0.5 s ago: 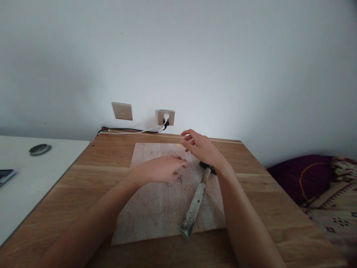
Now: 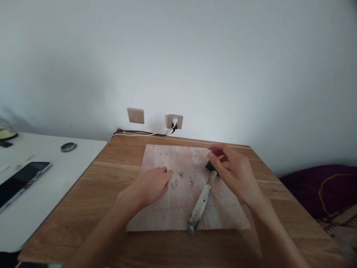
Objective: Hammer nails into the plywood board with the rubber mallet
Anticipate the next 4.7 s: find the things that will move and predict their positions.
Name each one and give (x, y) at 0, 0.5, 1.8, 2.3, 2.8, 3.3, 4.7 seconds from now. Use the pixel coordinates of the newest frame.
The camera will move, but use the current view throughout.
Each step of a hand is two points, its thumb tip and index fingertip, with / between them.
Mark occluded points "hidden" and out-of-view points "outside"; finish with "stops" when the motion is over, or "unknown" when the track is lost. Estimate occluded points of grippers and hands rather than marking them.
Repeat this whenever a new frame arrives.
rubber mallet with white handle: (206, 190) (206, 190) (206, 190) (206, 190) (206, 190) (206, 190) (118, 156)
plywood board: (183, 183) (183, 183) (135, 176) (136, 177) (174, 185) (178, 188) (178, 188)
left hand: (167, 182)/(170, 187) (172, 178)/(177, 177) (109, 183)/(109, 175) (100, 182)/(98, 174) (137, 198)/(137, 191) (168, 201)/(168, 193) (121, 178)/(116, 194)
right hand: (210, 156)/(207, 153) (244, 224)/(239, 213) (179, 224)/(172, 210) (182, 221)/(173, 213) (228, 237)/(219, 222) (227, 232)/(220, 219) (169, 162)/(164, 160)

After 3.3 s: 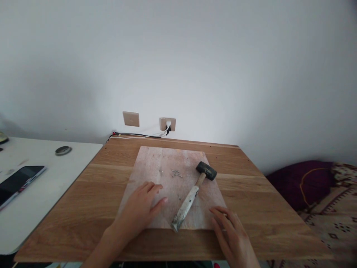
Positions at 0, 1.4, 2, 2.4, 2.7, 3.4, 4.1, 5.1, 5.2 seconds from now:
rubber mallet with white handle: (195, 190) (114, 156) (123, 164) (129, 165) (139, 159) (138, 159) (140, 160) (144, 157) (144, 157)
left hand: (163, 197)/(163, 191) (117, 177)/(112, 193) (117, 183)/(115, 192) (121, 182)/(120, 188) (130, 175)/(126, 182) (131, 174)/(129, 180) (132, 175)/(130, 182) (137, 172)/(133, 181) (137, 173)/(134, 181)
right hand: (215, 222)/(209, 211) (163, 163)/(159, 160) (156, 155)/(154, 155) (155, 157)/(152, 155) (159, 156)/(156, 150) (162, 183)/(159, 185) (160, 156)/(159, 157) (170, 163)/(165, 164) (167, 157)/(163, 158)

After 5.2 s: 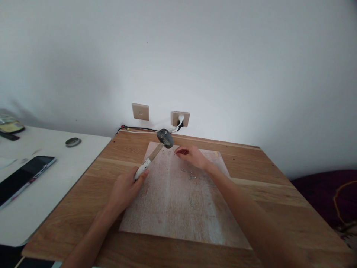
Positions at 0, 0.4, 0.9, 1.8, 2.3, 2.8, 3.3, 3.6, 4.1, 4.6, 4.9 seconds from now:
rubber mallet with white handle: (153, 155) (154, 156) (156, 156) (161, 155) (160, 155) (162, 155) (168, 159) (167, 157) (166, 157) (170, 157) (174, 158)
left hand: (145, 171)/(141, 179) (146, 172)/(142, 179) (147, 172)/(143, 179) (151, 171)/(146, 177) (151, 170)/(146, 177) (152, 171)/(146, 178) (157, 174)/(151, 180) (156, 174)/(150, 179) (156, 174)/(150, 180) (160, 172)/(153, 179) (163, 172)/(157, 177)
right hand: (178, 155)/(174, 156) (177, 155)/(172, 153) (175, 154)/(172, 154) (186, 171)/(179, 172) (182, 154)/(179, 153) (180, 155)/(178, 151) (193, 166)/(192, 167) (194, 169)/(192, 170) (189, 155)/(185, 155) (187, 157)/(186, 150) (198, 166)/(196, 163)

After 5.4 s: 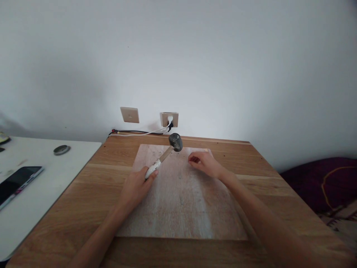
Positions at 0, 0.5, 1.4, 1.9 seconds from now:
right hand: (190, 163)/(187, 165) (186, 156)/(181, 155) (181, 179)/(177, 183) (194, 153)/(190, 153)

